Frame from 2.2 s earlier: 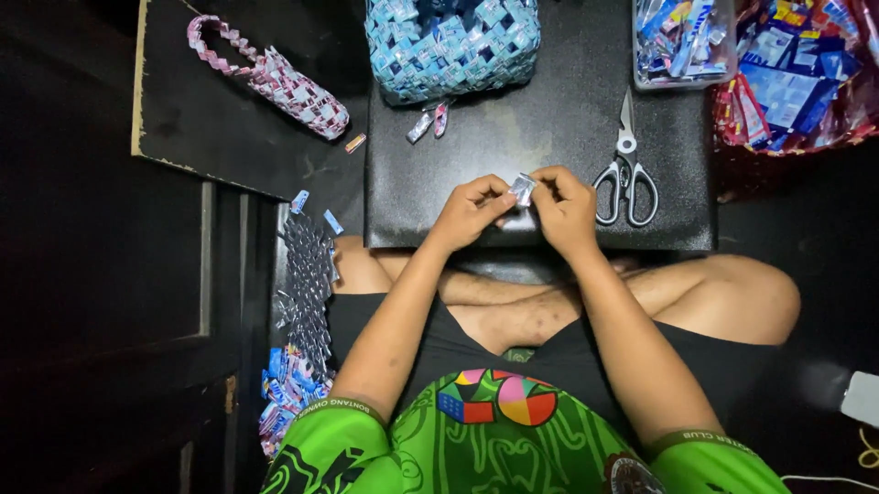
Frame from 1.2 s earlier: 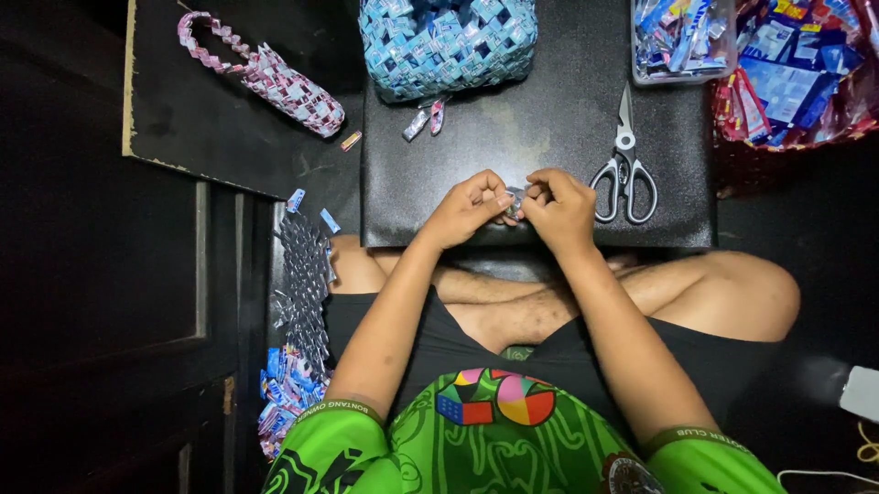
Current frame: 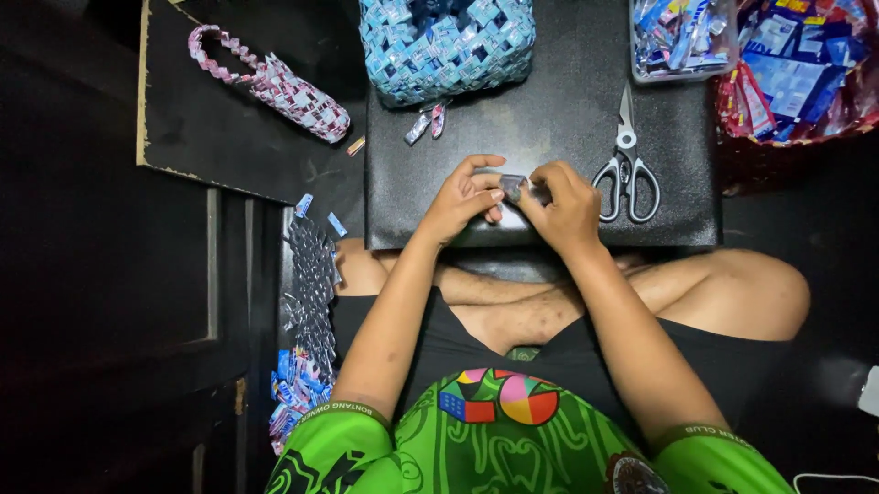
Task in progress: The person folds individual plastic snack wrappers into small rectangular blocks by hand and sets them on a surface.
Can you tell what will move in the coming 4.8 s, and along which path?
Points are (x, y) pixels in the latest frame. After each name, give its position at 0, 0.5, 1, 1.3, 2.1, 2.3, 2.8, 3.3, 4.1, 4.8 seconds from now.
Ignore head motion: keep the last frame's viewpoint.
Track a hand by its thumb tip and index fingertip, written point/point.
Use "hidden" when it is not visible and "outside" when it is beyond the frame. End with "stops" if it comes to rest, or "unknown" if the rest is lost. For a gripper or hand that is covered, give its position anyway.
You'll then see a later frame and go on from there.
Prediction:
left hand: (500, 195)/(499, 160) (509, 201)/(505, 162) (509, 191)/(506, 176) (506, 188)/(501, 164) (504, 190)/(502, 177) (505, 194)/(498, 160) (492, 183)/(485, 157) (510, 191)/(499, 172) (505, 209)/(501, 200) (497, 193)/(499, 195)
right hand: (525, 182)/(531, 182) (518, 186)/(528, 181) (521, 198)/(531, 169) (510, 211)/(517, 186) (518, 206)/(523, 198) (518, 202)/(535, 188) (507, 202)/(513, 185) (511, 184)/(515, 182) (527, 194)/(531, 196) (524, 191)/(520, 194)

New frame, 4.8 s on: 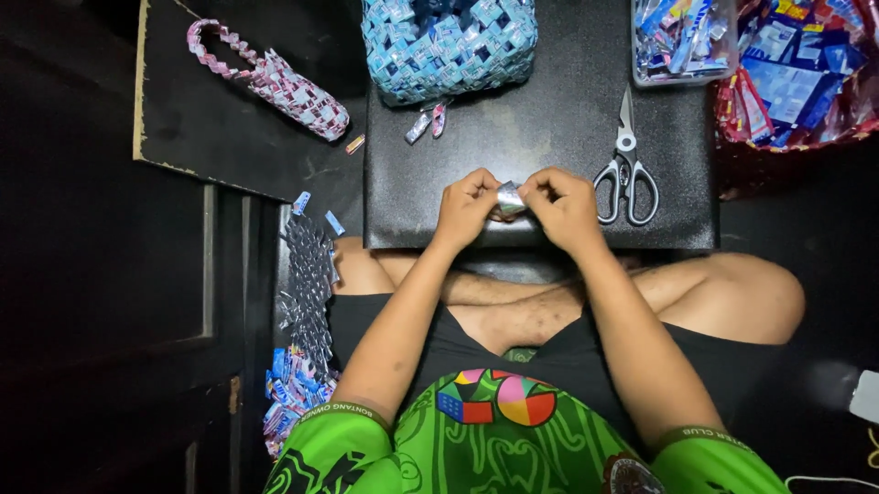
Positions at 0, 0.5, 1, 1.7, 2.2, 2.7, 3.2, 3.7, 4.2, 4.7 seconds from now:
silver foil wrapper: (510, 199) (520, 196) (499, 181) (522, 196) (552, 85) (560, 78) stops
left hand: (500, 193)/(502, 196) (506, 196)/(510, 201) (484, 182)/(489, 187) (518, 199)/(515, 179) (493, 174)/(500, 177) (489, 175)/(496, 180) (490, 175)/(497, 182) (518, 190)/(519, 172) (512, 200)/(511, 183) (509, 202)/(507, 185)
right hand: (527, 191)/(524, 194) (534, 185)/(522, 181) (541, 181)/(532, 183) (536, 183)/(527, 178) (583, 110)/(564, 67) (705, 70)/(703, 52) (718, 57)/(726, 17) (513, 192)/(528, 194) (521, 208)/(525, 184) (516, 214)/(521, 197)

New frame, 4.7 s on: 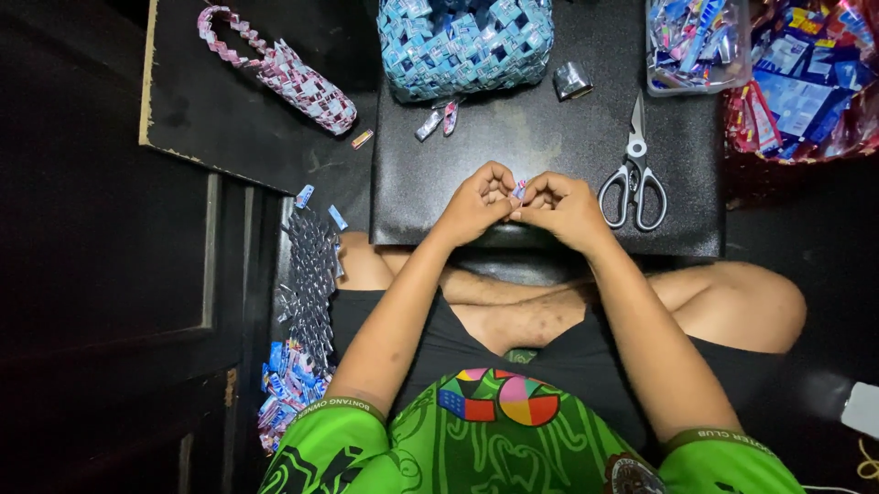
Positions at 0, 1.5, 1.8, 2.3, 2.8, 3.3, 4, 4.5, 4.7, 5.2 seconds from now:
blue and pink printed wrapper: (519, 192) (515, 194) (504, 195) (507, 199) (515, 211) (497, 231) (512, 185) (520, 174) (517, 181) (515, 183)
left hand: (514, 204)/(512, 187) (508, 204)/(500, 191) (500, 199)/(490, 183) (498, 206)/(494, 194) (510, 211)/(502, 222) (501, 212)/(484, 223) (500, 188)/(506, 175) (511, 187)/(511, 184) (507, 189)/(508, 183) (518, 191)/(505, 200)
right hand: (520, 216)/(526, 199) (520, 202)/(526, 187) (516, 209)/(521, 192) (516, 214)/(526, 199) (520, 221)/(522, 213) (516, 239)/(517, 241) (506, 204)/(520, 207) (520, 184)/(515, 210) (514, 193)/(517, 222) (526, 209)/(516, 190)

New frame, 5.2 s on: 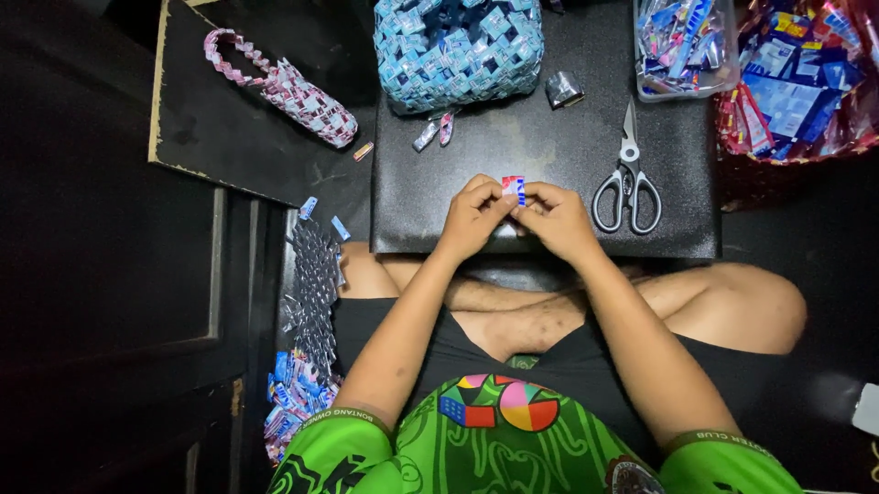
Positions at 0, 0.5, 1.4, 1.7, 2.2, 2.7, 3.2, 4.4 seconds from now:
left hand: (516, 198)/(504, 208) (514, 207)/(500, 208) (502, 198)/(500, 196) (512, 200)/(507, 202) (496, 184)/(501, 192) (511, 202)/(502, 189) (496, 185)/(498, 187) (515, 202)/(515, 185)
right hand: (525, 216)/(515, 197) (520, 223)/(519, 218) (515, 211)/(520, 208) (531, 197)/(537, 200) (536, 202)/(529, 192) (515, 203)/(517, 200) (522, 199)/(520, 199) (524, 189)/(530, 192)

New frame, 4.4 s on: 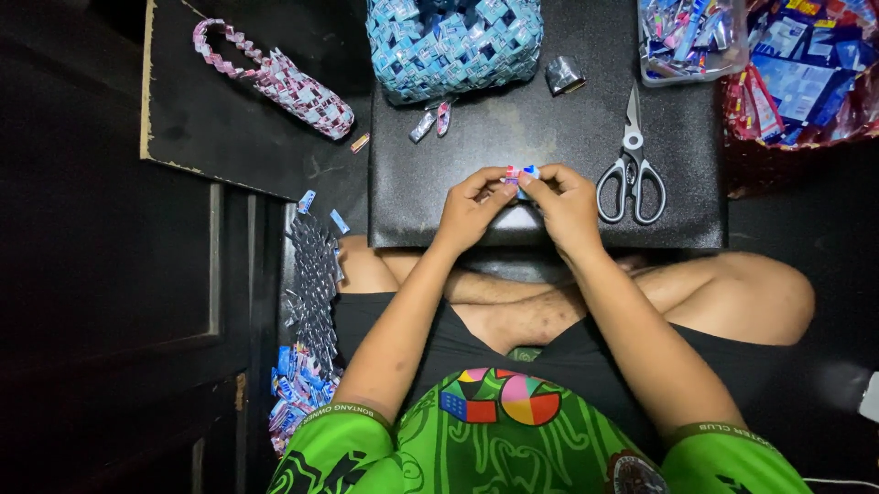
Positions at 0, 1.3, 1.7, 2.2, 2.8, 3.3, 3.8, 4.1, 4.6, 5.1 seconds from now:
blue and pink printed wrapper: (521, 180) (513, 180) (516, 192) (511, 192) (508, 188) (505, 206) (507, 200) (510, 187) (505, 195) (512, 180)
left hand: (512, 191)/(512, 174) (507, 199)/(502, 168) (514, 209)/(510, 195) (513, 210)/(502, 196) (505, 190)/(503, 186) (498, 200)/(511, 191) (500, 196)/(505, 181) (510, 202)/(508, 173) (501, 194)/(498, 181) (509, 194)/(500, 167)
right hand: (521, 177)/(527, 180) (532, 191)/(531, 177) (533, 190)/(530, 191) (531, 200)/(533, 204) (520, 200)/(528, 212) (511, 213)/(513, 187) (511, 206)/(518, 185) (518, 187)/(526, 177) (509, 214)/(513, 186) (521, 189)/(527, 180)

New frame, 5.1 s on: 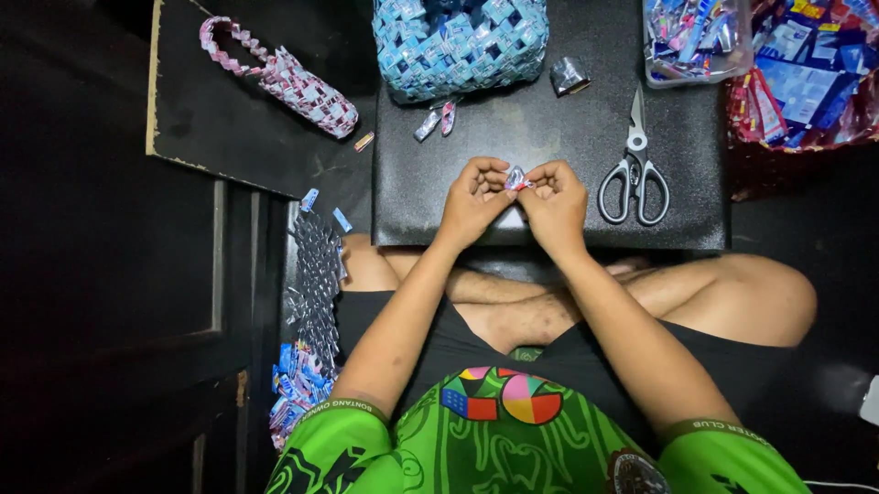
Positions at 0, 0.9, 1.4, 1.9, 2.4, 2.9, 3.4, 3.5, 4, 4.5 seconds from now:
left hand: (513, 194)/(504, 167) (516, 197)/(509, 177) (508, 195)/(507, 184) (508, 190)/(514, 185) (515, 191)/(511, 186) (526, 192)/(513, 192) (514, 198)/(513, 197) (514, 196)/(513, 194) (515, 199)/(518, 191) (511, 200)/(510, 198)
right hand: (525, 189)/(531, 180) (531, 189)/(528, 181) (523, 195)/(528, 184) (536, 189)/(537, 185) (532, 188)/(530, 185) (535, 185)/(531, 184) (529, 201)/(527, 202) (530, 196)/(528, 200) (531, 188)/(525, 185) (529, 209)/(531, 202)

